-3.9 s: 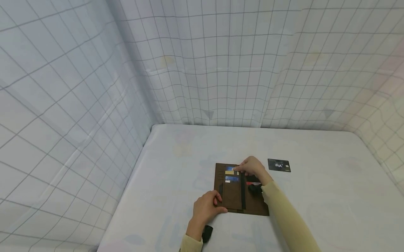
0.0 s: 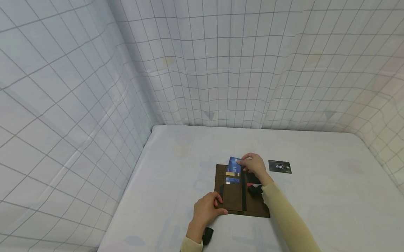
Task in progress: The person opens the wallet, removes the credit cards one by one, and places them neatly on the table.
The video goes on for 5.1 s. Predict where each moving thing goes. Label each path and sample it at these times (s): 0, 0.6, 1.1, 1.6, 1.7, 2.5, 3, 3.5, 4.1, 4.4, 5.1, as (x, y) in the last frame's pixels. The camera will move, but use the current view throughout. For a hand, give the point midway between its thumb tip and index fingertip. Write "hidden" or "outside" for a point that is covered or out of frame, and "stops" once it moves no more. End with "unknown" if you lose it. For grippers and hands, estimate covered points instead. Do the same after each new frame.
blue VIP card: (235, 165) (236, 165) (238, 165) (240, 164) (240, 164) (242, 164) (244, 162) (249, 157) (263, 153) (273, 152) (293, 155)
right hand: (234, 161) (236, 160) (239, 162) (242, 162) (242, 162) (245, 164) (247, 163) (252, 160) (268, 157) (277, 156) (298, 158)

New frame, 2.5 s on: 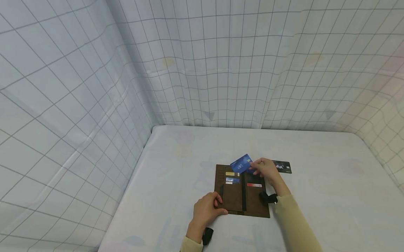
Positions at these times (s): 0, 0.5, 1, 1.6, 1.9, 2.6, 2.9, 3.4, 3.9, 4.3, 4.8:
blue VIP card: (242, 164) (244, 162) (249, 157) (263, 153) (273, 152) (294, 155) (299, 157) (305, 161) (306, 164) (305, 167) (305, 168)
right hand: (245, 164) (248, 163) (252, 160) (268, 157) (277, 156) (298, 158) (304, 160) (310, 165) (310, 168) (310, 171) (311, 174)

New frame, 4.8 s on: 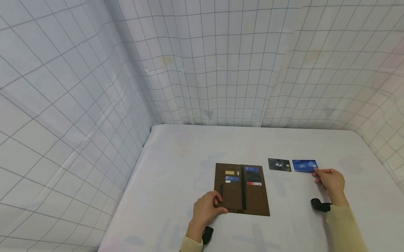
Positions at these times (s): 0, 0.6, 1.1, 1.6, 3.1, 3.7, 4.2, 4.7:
right hand: (310, 171) (311, 173) (311, 173) (313, 173) (236, 170) (232, 173) stops

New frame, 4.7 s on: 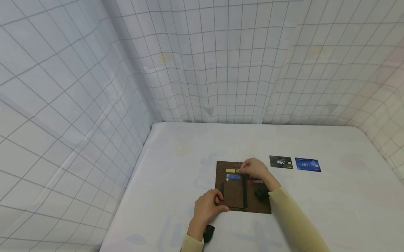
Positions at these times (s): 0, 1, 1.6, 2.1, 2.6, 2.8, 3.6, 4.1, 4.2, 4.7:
right hand: (233, 172) (232, 170) (231, 170) (231, 169) (232, 166) (231, 166) (230, 167) (230, 164) stops

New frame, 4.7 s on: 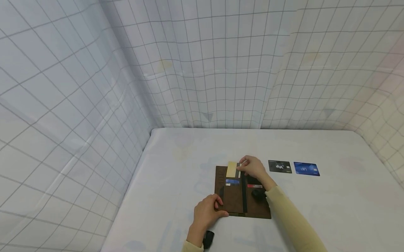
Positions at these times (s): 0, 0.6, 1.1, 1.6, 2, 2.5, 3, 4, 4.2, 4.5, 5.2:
gold card with black stripe: (234, 170) (234, 170) (234, 170) (234, 169) (235, 168) (237, 167) (240, 164) (253, 161) (259, 160) (270, 157) (297, 156)
right hand: (232, 166) (233, 166) (234, 165) (235, 165) (237, 165) (240, 165) (242, 163) (256, 162) (262, 161) (274, 160) (302, 159)

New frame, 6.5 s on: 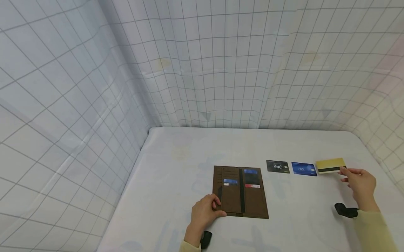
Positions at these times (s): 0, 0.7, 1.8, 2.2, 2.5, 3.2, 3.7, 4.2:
right hand: (335, 169) (337, 174) (334, 179) (334, 179) (333, 178) (313, 168) (264, 169) (234, 176)

